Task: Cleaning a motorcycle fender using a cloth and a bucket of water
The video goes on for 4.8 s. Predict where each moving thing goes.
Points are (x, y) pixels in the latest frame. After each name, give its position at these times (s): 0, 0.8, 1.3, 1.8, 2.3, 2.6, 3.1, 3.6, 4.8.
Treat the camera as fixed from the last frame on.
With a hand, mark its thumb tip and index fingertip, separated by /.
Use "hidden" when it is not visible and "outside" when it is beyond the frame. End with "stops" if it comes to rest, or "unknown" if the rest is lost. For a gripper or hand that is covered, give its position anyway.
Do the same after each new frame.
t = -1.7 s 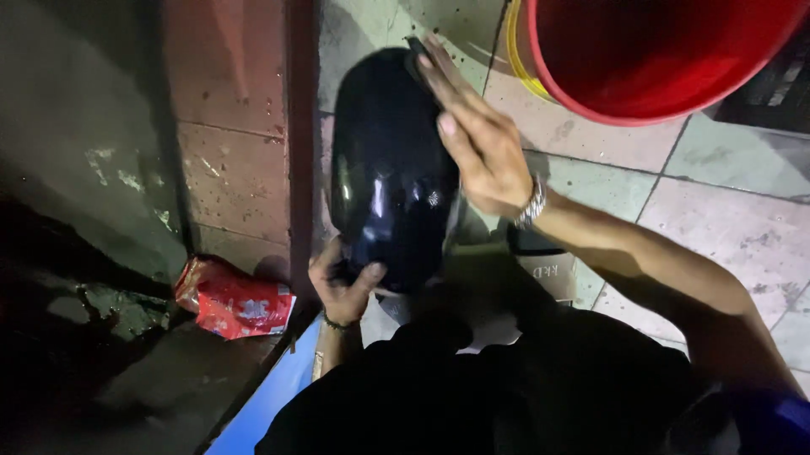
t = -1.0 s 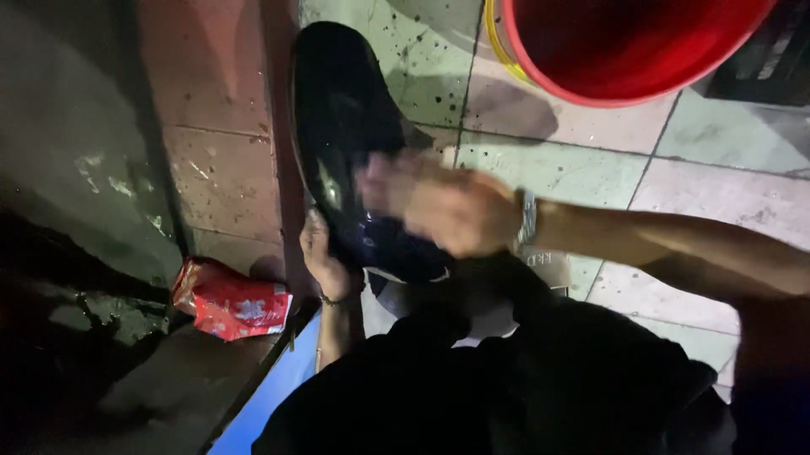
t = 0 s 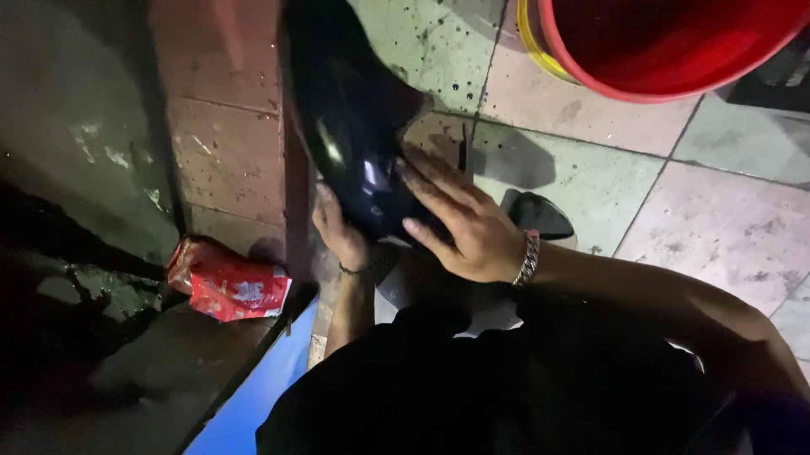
glossy black motorcycle fender: (352, 114) (394, 150) (333, 123) (388, 128) (425, 135) (426, 133) (420, 136) (429, 125) (435, 116)
small dark scrubbing cloth: (402, 164) (408, 102) (451, 92) (481, 84) hidden hidden hidden (440, 116) (483, 115)
left hand: (326, 193)/(323, 180) (343, 145)/(360, 130) (355, 140)/(350, 126) (424, 211)/(405, 174) (421, 190)/(378, 117) (425, 190)/(375, 121) (421, 199)/(374, 122) (420, 190)/(376, 120) (449, 168)/(375, 109)
right hand: (402, 220)/(391, 164) (425, 129)/(417, 107) (412, 199)/(403, 145) (463, 135)/(484, 81) (467, 126)/(480, 80) (462, 123)/(473, 79) (450, 132)/(446, 91) (430, 178)/(446, 113) (442, 166)/(485, 111)

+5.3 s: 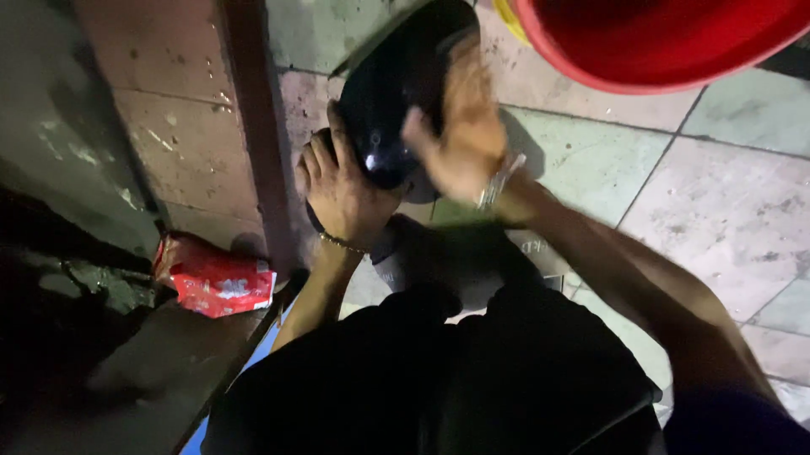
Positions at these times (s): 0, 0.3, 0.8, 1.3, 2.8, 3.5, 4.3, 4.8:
glossy black motorcycle fender: (392, 107) (384, 111) (384, 99) (393, 83) (170, 177) (118, 113) (134, 125) (105, 128)
small dark scrubbing cloth: (456, 45) hidden hidden hidden hidden hidden (409, 31) outside
red bucket with yellow handle: (658, 30) (658, 30) (658, 30) (658, 30) (597, 3) outside outside outside
left hand: (403, 168)/(327, 105) (393, 159)/(328, 106) (382, 153)/(316, 108) (359, 148)/(315, 113) (232, 250)/(104, 257) (180, 164)/(65, 153) (199, 162)/(74, 157) (172, 149)/(68, 162)
right hand: (404, 133)/(449, 61) (386, 138)/(414, 60) (354, 140)/(358, 89) (343, 136)/(347, 84) outside outside (394, 39)/(401, 42) (252, 17)/(256, 2)

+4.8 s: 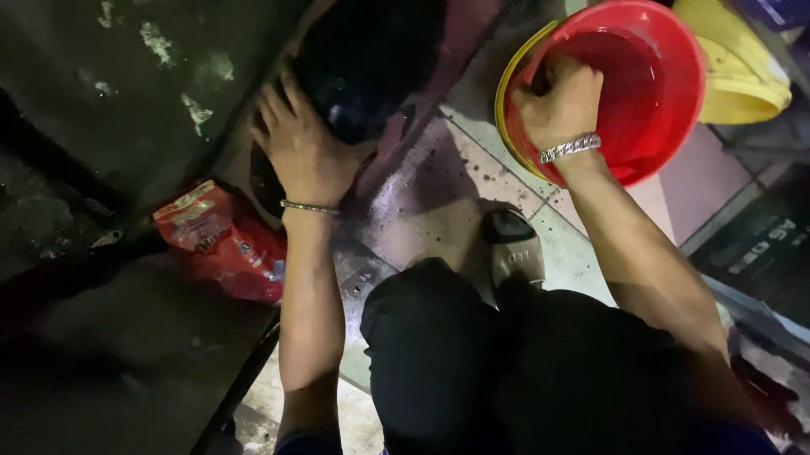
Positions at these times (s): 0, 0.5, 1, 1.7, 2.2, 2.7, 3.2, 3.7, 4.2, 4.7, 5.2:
glossy black motorcycle fender: (357, 76) (350, 78) (357, 91) (349, 97) (341, 110) (342, 130) (320, 142) (348, 144) (342, 140) (357, 124) (369, 157)
small dark scrubbing cloth: (542, 81) (515, 49) (532, 2) hidden hidden hidden hidden hidden hidden hidden hidden
red bucket with yellow handle: (607, 95) (583, 62) (559, 58) stops
left hand: (395, 126)/(282, 74) (389, 149)/(274, 82) (380, 170)/(283, 112) (356, 182)/(305, 137) (376, 182)/(309, 133) (380, 182)/(300, 153) (366, 194)/(296, 157) (385, 181)/(298, 157) (368, 186)/(293, 160) (372, 184)/(287, 157) (386, 181)/(341, 151)
right hand: (520, 89)/(533, 85) (491, 57)/(516, 60) outside/(530, 20) (335, 189)/(308, 130) (318, 139)/(342, 80) (344, 133)/(351, 71) (336, 205)/(314, 146) (363, 123)/(355, 68) (325, 173)/(341, 96) (357, 29)/(395, 18) (350, 46)/(378, 32)

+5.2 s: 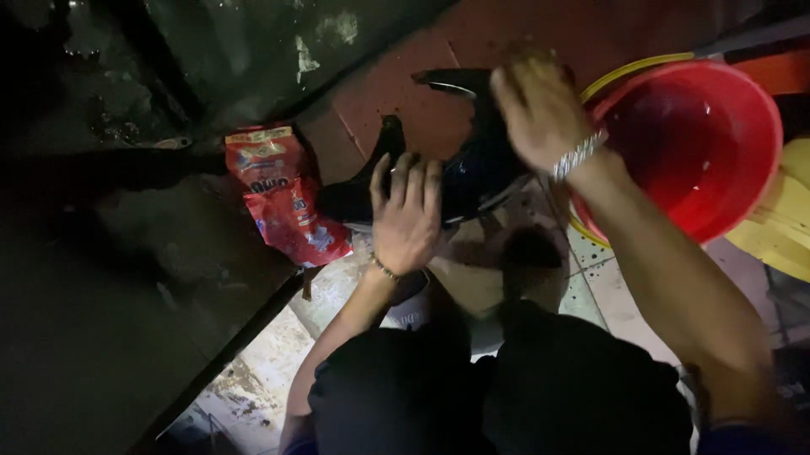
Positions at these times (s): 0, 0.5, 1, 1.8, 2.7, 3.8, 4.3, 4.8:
glossy black motorcycle fender: (458, 177) (469, 202) (424, 204) (406, 230) (396, 218) (403, 208) (434, 188) (426, 183)
small dark scrubbing cloth: hidden hidden (448, 66) (445, 100) hidden (409, 155) (438, 138) (460, 124)
left hand: (466, 208)/(434, 160) (452, 231)/(432, 191) (392, 202)/(409, 191) (359, 219)/(375, 213) (372, 214)/(395, 209) (366, 196)/(388, 189) (402, 188)/(419, 174) (397, 192)/(393, 149)
right hand: (498, 73)/(515, 62) (506, 130)/(511, 78) (458, 168)/(443, 81) (479, 212)/(460, 108) (438, 183)/(429, 85) (441, 218)/(427, 161) (480, 161)/(466, 144) (497, 147)/(454, 133)

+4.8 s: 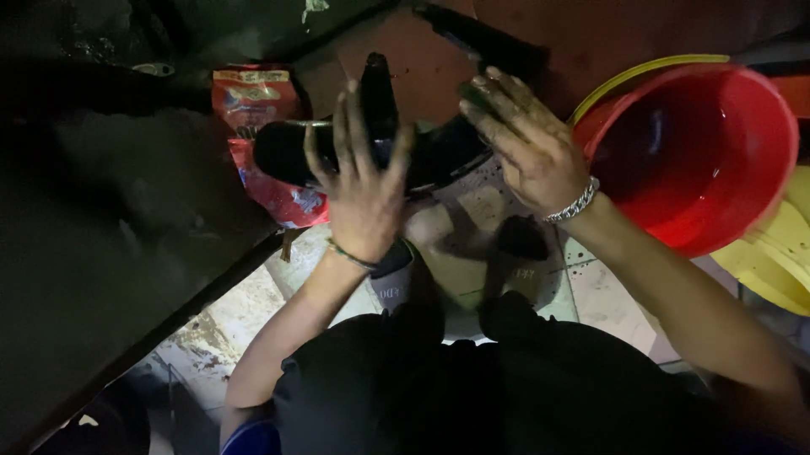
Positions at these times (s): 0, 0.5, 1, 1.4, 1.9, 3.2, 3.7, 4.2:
glossy black motorcycle fender: (428, 154) (423, 167) (427, 160) (422, 157) (429, 162) (433, 157) (430, 153) (444, 159)
left hand: (395, 160)/(397, 112) (436, 191)/(356, 110) (428, 179)/(366, 121) (428, 178)/(368, 124) (424, 179)/(368, 129) (422, 175)/(369, 129) (438, 192)/(400, 148) (434, 181)/(390, 126)
right hand: (509, 126)/(467, 103) (478, 171)/(443, 149) (471, 171)/(444, 142) (469, 176)/(445, 143) (494, 127)/(472, 86) (465, 157)/(442, 127) (441, 183)/(436, 142) (491, 181)/(464, 135)

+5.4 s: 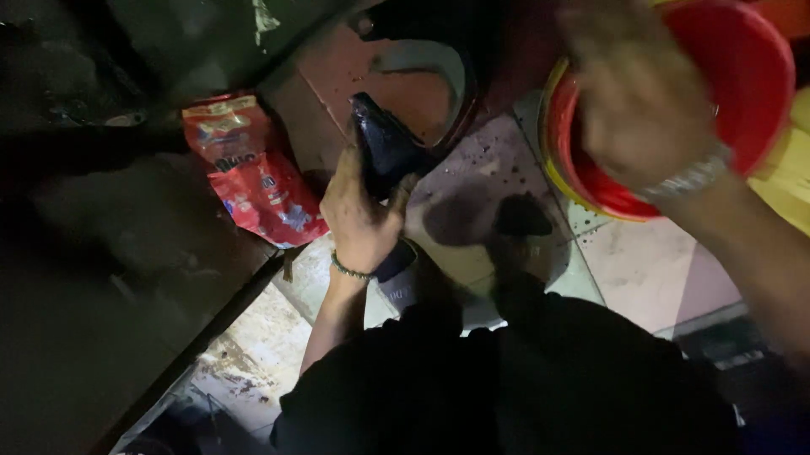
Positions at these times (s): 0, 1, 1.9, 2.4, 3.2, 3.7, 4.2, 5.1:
glossy black motorcycle fender: (424, 152) (410, 126) (421, 118) (404, 143) (384, 152) (370, 147) (392, 152) (367, 137)
left hand: (413, 179)/(352, 130) (403, 138)/(332, 84) (435, 188)/(404, 140) (425, 191)/(386, 147) (403, 180)/(372, 136) (389, 177)/(351, 133) (393, 173)/(352, 141) (360, 172)/(352, 130)
right hand: (578, 94)/(559, 47) (467, 108)/(434, 77) (401, 121)/(389, 84) (407, 151)/(394, 114) (404, 173)/(371, 127) (411, 177)/(374, 142) (507, 111)/(455, 63) (393, 169)/(371, 133)

